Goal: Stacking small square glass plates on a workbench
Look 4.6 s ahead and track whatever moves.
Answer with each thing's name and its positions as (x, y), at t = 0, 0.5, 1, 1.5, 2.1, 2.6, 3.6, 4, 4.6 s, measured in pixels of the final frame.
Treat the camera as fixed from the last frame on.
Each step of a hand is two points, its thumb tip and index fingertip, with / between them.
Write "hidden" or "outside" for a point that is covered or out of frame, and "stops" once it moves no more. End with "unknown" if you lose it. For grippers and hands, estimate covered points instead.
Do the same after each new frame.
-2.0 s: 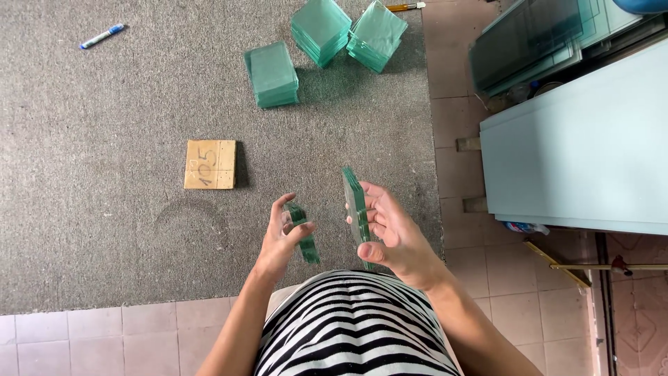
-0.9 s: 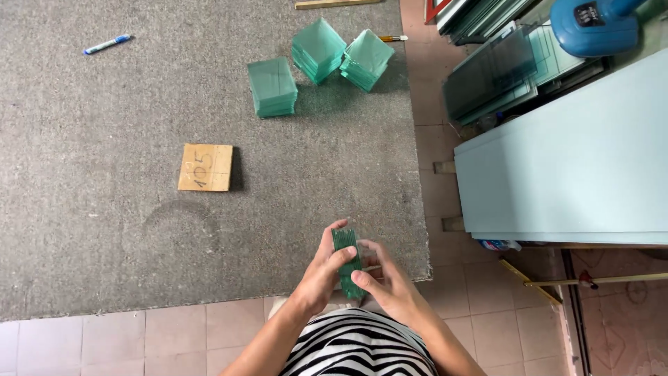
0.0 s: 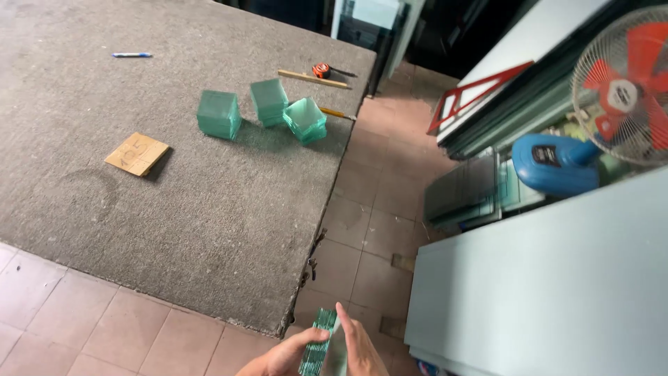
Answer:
stack of small square green glass plates: (319, 343) (339, 275) (272, 246) (270, 238) (278, 214) (282, 219) (282, 219) (282, 219) (279, 228)
left hand: (328, 328)/(342, 338) (334, 257)/(355, 263) (272, 345)/(273, 331) (323, 311)/(314, 307) (315, 228)/(306, 232) (301, 252)/(293, 254) (295, 245)/(288, 243) (299, 261)/(291, 261) (280, 238)/(266, 245)
right hand: (320, 360)/(337, 304) (335, 304)/(330, 238) (298, 247)/(242, 250) (292, 236)/(238, 236) (301, 215)/(247, 209) (293, 167)/(265, 139) (322, 133)/(298, 109) (313, 128)/(289, 104) (300, 227)/(262, 221)

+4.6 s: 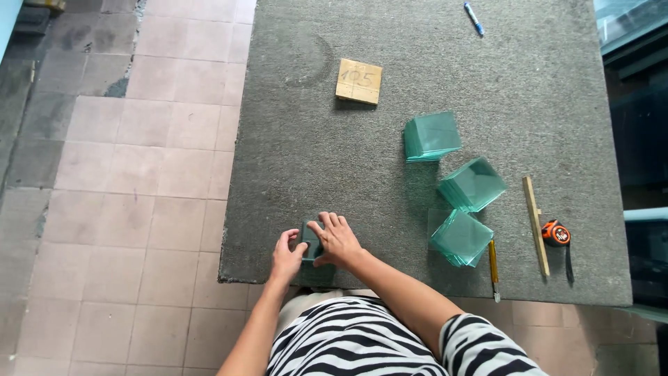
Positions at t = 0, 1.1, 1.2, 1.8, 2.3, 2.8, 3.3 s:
stack of small square green glass plates: (314, 241) (338, 238) stops
left hand: (305, 244)/(298, 232) (468, 241)/(470, 211) (472, 236)/(478, 206) (473, 233)/(486, 208) (486, 229)/(490, 205) (440, 217)/(443, 194) (341, 249)/(310, 229)
right hand: (315, 266)/(311, 225) (465, 248)/(492, 223) (467, 248)/(493, 221) (474, 244)/(497, 215) (474, 248)/(495, 218) (457, 261)/(485, 215) (462, 257)/(478, 211)

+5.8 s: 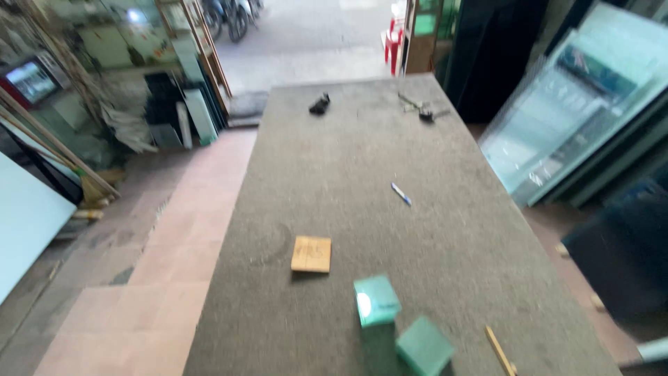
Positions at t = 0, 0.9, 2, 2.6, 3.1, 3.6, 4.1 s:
right hand: outside/(409, 347) outside outside outside/(446, 353) (401, 353)/(410, 322) (411, 357)/(418, 328) outside

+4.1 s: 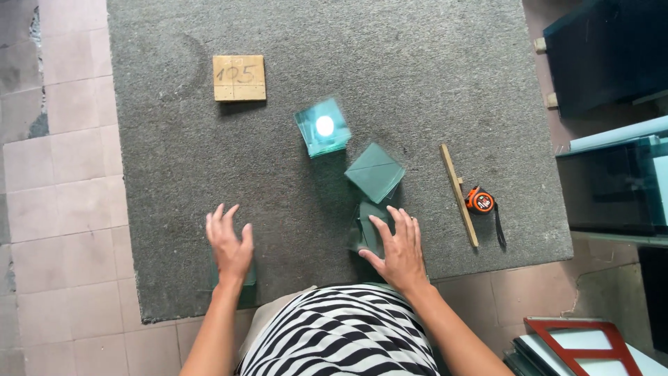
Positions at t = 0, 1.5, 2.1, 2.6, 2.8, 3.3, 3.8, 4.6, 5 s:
stack of small square green glass plates: (234, 274) (186, 249) stops
stack of small square green glass plates: (373, 230) (373, 230) (364, 232) (357, 267) (338, 279) (332, 303) (331, 301) (318, 301) (325, 293)
left hand: (249, 227)/(237, 207) (211, 250)/(176, 226) (234, 238)/(202, 212) (345, 258)/(340, 217) (339, 269)/(337, 232) (334, 289)/(332, 263) (331, 289)/(330, 267) (325, 285)/(316, 253) (331, 280)/(321, 241)
right hand: (360, 252)/(372, 217) (362, 259)/(359, 200) (365, 256)/(364, 201) (345, 273)/(364, 218) (326, 292)/(342, 232) (330, 308)/(331, 256) (333, 305)/(329, 256) (309, 318)/(318, 251) (316, 310)/(324, 237)

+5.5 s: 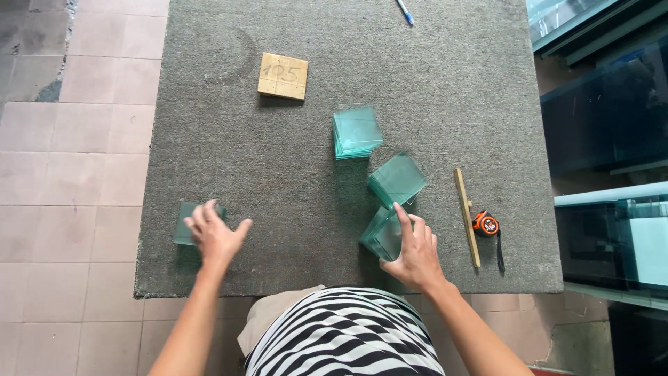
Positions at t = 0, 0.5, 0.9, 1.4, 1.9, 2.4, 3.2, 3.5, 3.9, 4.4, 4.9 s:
stack of small square green glass plates: (196, 222) (205, 219) (212, 226) (329, 277) (370, 318) (388, 333) (403, 316) (407, 317) stops
left hand: (252, 224)/(215, 202) (227, 232)/(186, 196) (232, 229)/(203, 206) (341, 280)/(328, 233) (381, 333)/(361, 253) (400, 350)/(372, 260) (408, 322)/(378, 256) (411, 321)/(379, 255) (414, 331)/(380, 259) (414, 334)/(380, 258) (409, 324)/(380, 255)
right hand: (381, 263)/(396, 204) (385, 260)/(382, 210) (367, 264)/(381, 221) (341, 306)/(334, 222) (370, 364)/(378, 256) outside/(391, 264) (398, 362)/(402, 254) (402, 364)/(404, 254) (400, 369)/(403, 259) (401, 374)/(403, 258) (395, 363)/(405, 256)

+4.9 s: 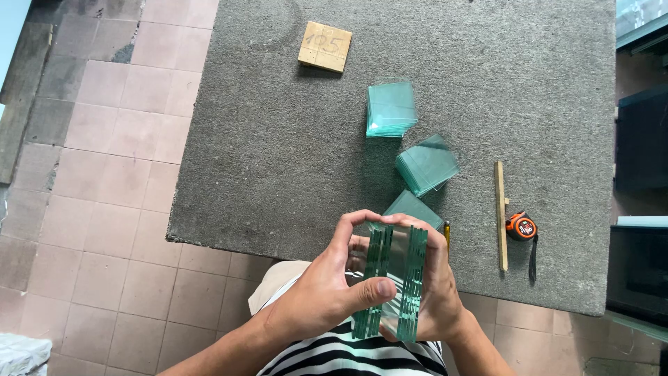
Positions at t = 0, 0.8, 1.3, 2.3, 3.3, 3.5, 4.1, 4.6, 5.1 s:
stack of small square green glass plates: (390, 280) (372, 266) (306, 215) (226, 195) stops
stack of small square green glass plates: (413, 211) (413, 211) (413, 211) (404, 215) (355, 252) (355, 256) (352, 254) (329, 250) (296, 238)
left hand: (392, 285)/(382, 221) (383, 267)/(372, 217) (325, 224)/(298, 187) (308, 194)/(295, 163) (359, 251)/(358, 210) (363, 259)/(361, 208) (353, 253)/(356, 206) (322, 244)/(338, 200) (272, 230)/(305, 192)
right hand: (376, 328)/(406, 225) (357, 305)/(383, 217) (352, 261)/(379, 190) (399, 244)/(417, 189) (353, 272)/(367, 205) (353, 284)/(372, 200) (356, 280)/(369, 201) (345, 275)/(359, 200) (322, 262)/(332, 197)

